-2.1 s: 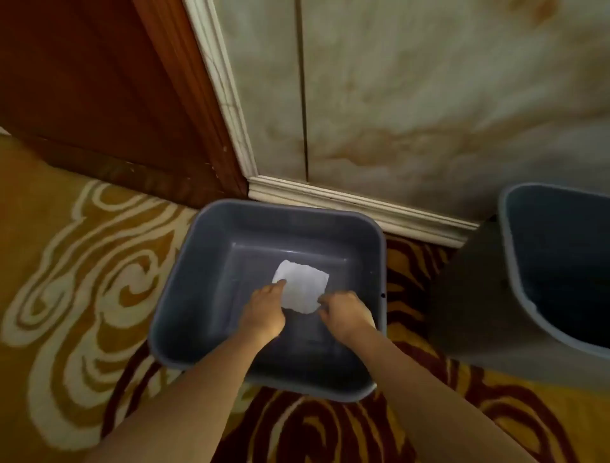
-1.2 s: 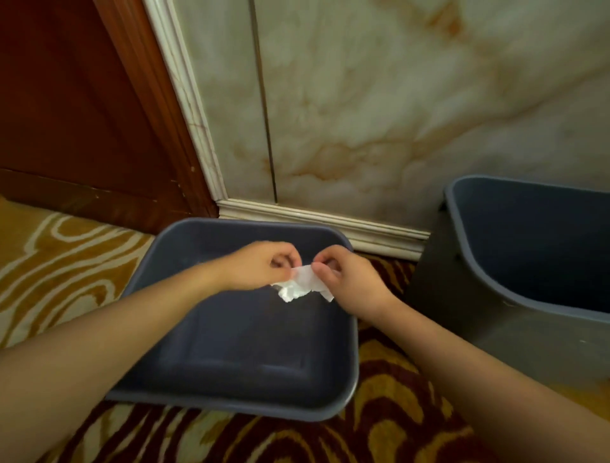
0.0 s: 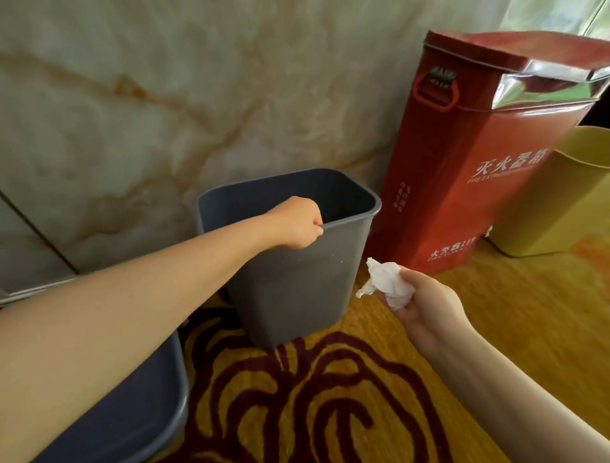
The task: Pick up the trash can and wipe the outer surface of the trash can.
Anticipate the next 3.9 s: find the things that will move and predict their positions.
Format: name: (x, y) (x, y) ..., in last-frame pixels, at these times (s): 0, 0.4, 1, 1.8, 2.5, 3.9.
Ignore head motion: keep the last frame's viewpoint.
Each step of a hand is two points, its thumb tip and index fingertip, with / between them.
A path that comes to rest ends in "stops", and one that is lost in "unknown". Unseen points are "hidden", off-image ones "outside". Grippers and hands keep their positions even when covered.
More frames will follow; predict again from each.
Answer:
white wet wipe: (387, 282) (387, 197) (311, 251) (333, 276) (284, 268) (300, 323)
gray plastic trash can: (289, 258) (317, 303) (319, 340) (323, 356) (317, 360) (327, 352)
left hand: (317, 226)/(304, 234) (296, 197)/(299, 205) (271, 256)/(281, 258) (260, 283)/(274, 282) (256, 282)/(271, 279) (257, 278)/(263, 274)
right hand: (397, 275)/(393, 273) (398, 196)/(389, 203) (310, 249)/(306, 228) (336, 259)/(335, 264) (285, 264)/(285, 259) (305, 343)/(308, 318)

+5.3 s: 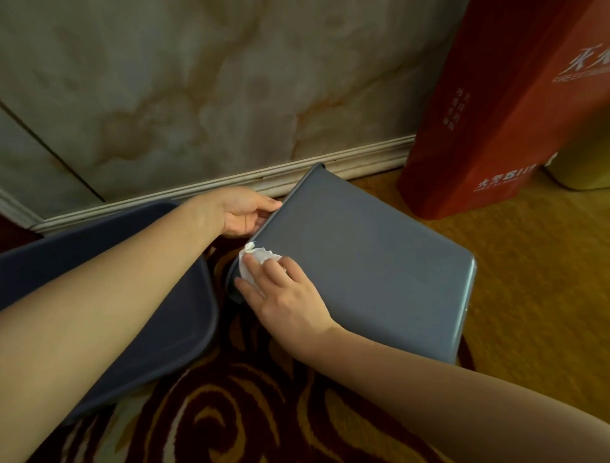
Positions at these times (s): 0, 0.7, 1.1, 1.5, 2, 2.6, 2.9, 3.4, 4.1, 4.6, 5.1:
white wet wipe: (254, 262) (475, 279) (419, 235) (484, 172) (368, 166) (301, 160) (292, 174) (306, 168) (292, 177) (293, 163) (302, 154)
gray plastic trash can: (357, 272) (343, 275) (343, 282) (367, 224) (388, 237) (392, 232) (394, 229) (394, 229) (393, 232) (394, 234) (396, 239)
left hand: (279, 208)/(279, 211) (328, 171)/(321, 178) (328, 154)/(322, 168) (277, 130)/(304, 137) (277, 183)/(304, 187) (288, 151)/(313, 163) (288, 153)/(303, 172) (287, 158)/(310, 170) (286, 160)/(314, 175) (288, 157)/(316, 174) (292, 159)/(320, 168)
right hand: (259, 301)/(242, 284) (477, 280)/(475, 259) (419, 263)/(417, 243) (487, 178)/(496, 146) (369, 194)/(369, 164) (294, 165)/(297, 135) (286, 197)/(291, 176) (308, 193)/(302, 170) (296, 206)/(284, 183) (299, 193)/(287, 166) (311, 172)/(296, 155)

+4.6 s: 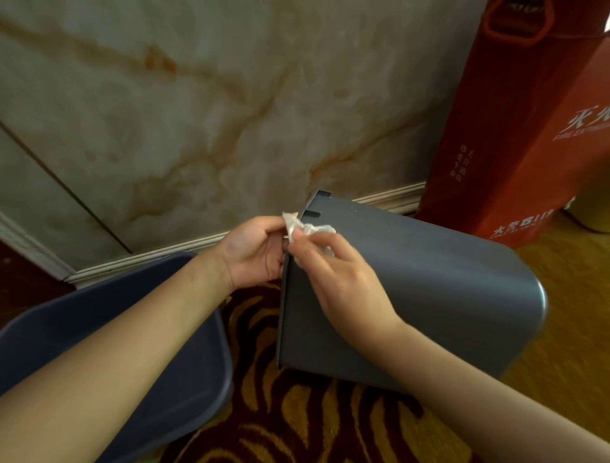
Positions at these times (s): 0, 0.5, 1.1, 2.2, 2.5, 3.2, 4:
white wet wipe: (303, 228) (311, 219) (393, 288) (318, 270) (349, 257) (322, 227) (473, 265)
gray plastic trash can: (405, 294) (408, 299) (411, 322) (421, 288) (422, 283) (425, 290) (420, 305)
left hand: (299, 220)/(325, 233) (302, 223)/(329, 228) (314, 228)/(329, 234) (312, 220)/(335, 240) (313, 219)/(338, 228) (313, 229)/(339, 227) (318, 211)/(340, 226)
right hand: (309, 257)/(297, 231) (320, 236)/(305, 220) (395, 294)/(383, 277) (316, 280)/(316, 256) (354, 268)/(349, 239) (323, 230)/(322, 222) (478, 258)/(472, 249)

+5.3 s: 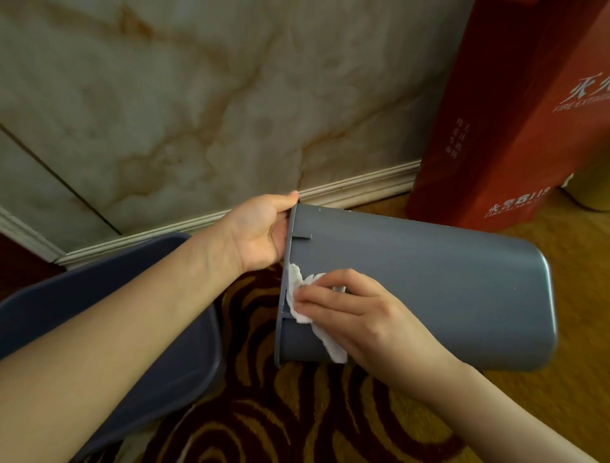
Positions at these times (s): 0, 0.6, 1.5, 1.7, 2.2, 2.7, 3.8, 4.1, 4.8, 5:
white wet wipe: (305, 304) (377, 225) (408, 251) (414, 261) (284, 224) (481, 267) (428, 245) (459, 253) (287, 294) (302, 292)
gray plastic trash can: (412, 288) (411, 264) (362, 257) (360, 256) (362, 258) (365, 260) (358, 258) (357, 256) (366, 257) (365, 256)
left hand: (301, 195)/(324, 211) (301, 188)/(332, 205) (268, 250)/(296, 253) (274, 245)/(299, 246) (274, 253)/(294, 248) (277, 256)/(296, 252) (279, 250)/(298, 249) (279, 246)/(298, 243) (282, 238)/(300, 240) (283, 236)/(300, 238)
right hand: (320, 328)/(297, 304) (381, 220)/(377, 201) (409, 266)/(408, 251) (417, 279)/(416, 261) (292, 243)/(282, 218) (493, 266)/(483, 274) (430, 250)/(425, 249) (471, 243)/(465, 243) (299, 309)/(288, 287) (320, 299)/(308, 274)

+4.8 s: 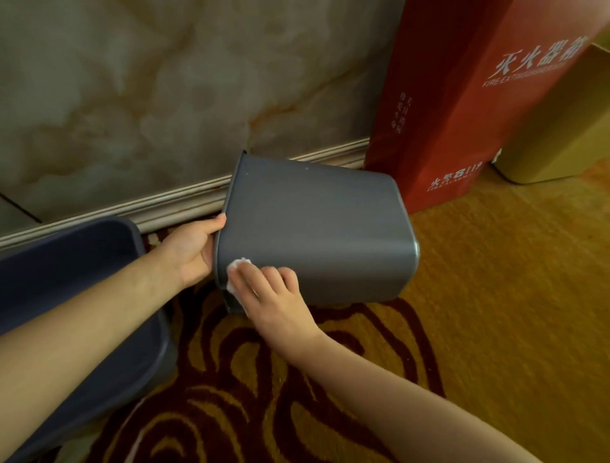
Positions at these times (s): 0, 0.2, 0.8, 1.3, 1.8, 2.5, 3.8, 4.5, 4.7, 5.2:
white wet wipe: (235, 274) (252, 270) (444, 263) (414, 235) (339, 221) (235, 224) (245, 284) (264, 281) (334, 300) (354, 246)
gray plastic trash can: (316, 232) (316, 232) (311, 236) (315, 234) (321, 232) (325, 256) (326, 262) (331, 267) (323, 263) (321, 223)
left hand: (229, 216)/(249, 217) (230, 215)/(249, 215) (227, 224)/(246, 221) (219, 190)/(233, 204) (242, 169)/(256, 168) (237, 193)/(254, 202) (240, 190)/(260, 204) (232, 158)/(259, 186) (244, 178)/(258, 180) (218, 173)/(249, 169)
right hand: (249, 288)/(237, 267) (271, 277)/(257, 252) (452, 266)/(450, 260) (421, 234)/(420, 225) (344, 211)/(336, 205) (252, 230)/(254, 225) (258, 299)/(245, 271) (272, 285)/(265, 269) (341, 306)/(337, 288) (361, 254)/(364, 233)

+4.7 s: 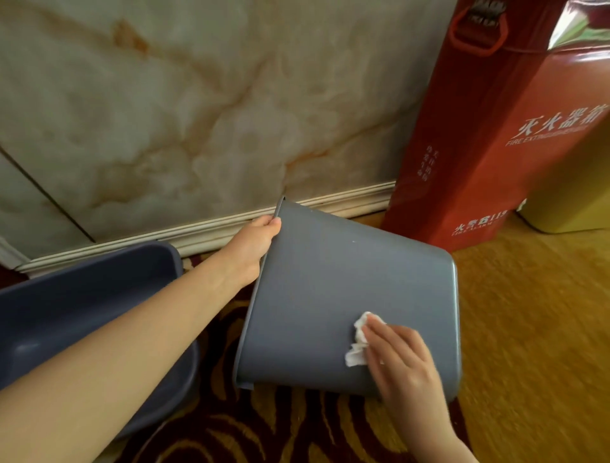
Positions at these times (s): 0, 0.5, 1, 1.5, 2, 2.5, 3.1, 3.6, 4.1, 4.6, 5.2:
white wet wipe: (361, 339) (382, 287) (256, 235) (399, 246) (268, 230) (273, 244) (276, 239) (358, 240) (277, 253) (306, 196) (384, 233)
gray plastic trash can: (351, 301) (353, 263) (354, 266) (356, 269) (363, 275) (366, 273) (365, 271) (364, 272) (374, 284) (378, 266) (357, 269)
left hand: (282, 216)/(295, 219) (265, 213)/(289, 210) (258, 199)/(286, 215) (266, 206)/(291, 214) (271, 269)/(293, 237) (273, 270)/(296, 237) (273, 272)/(297, 236) (270, 259)/(296, 241) (274, 209)/(302, 221) (285, 202)/(305, 207) (264, 223)/(289, 219)
right hand: (368, 346)/(364, 326) (389, 295)/(392, 275) (275, 241)/(268, 215) (409, 249)/(409, 230) (284, 218)/(257, 211) (289, 242)/(265, 227) (292, 252)/(279, 231) (365, 252)/(365, 233) (288, 258)/(278, 243) (313, 198)/(311, 191) (386, 231)/(389, 216)

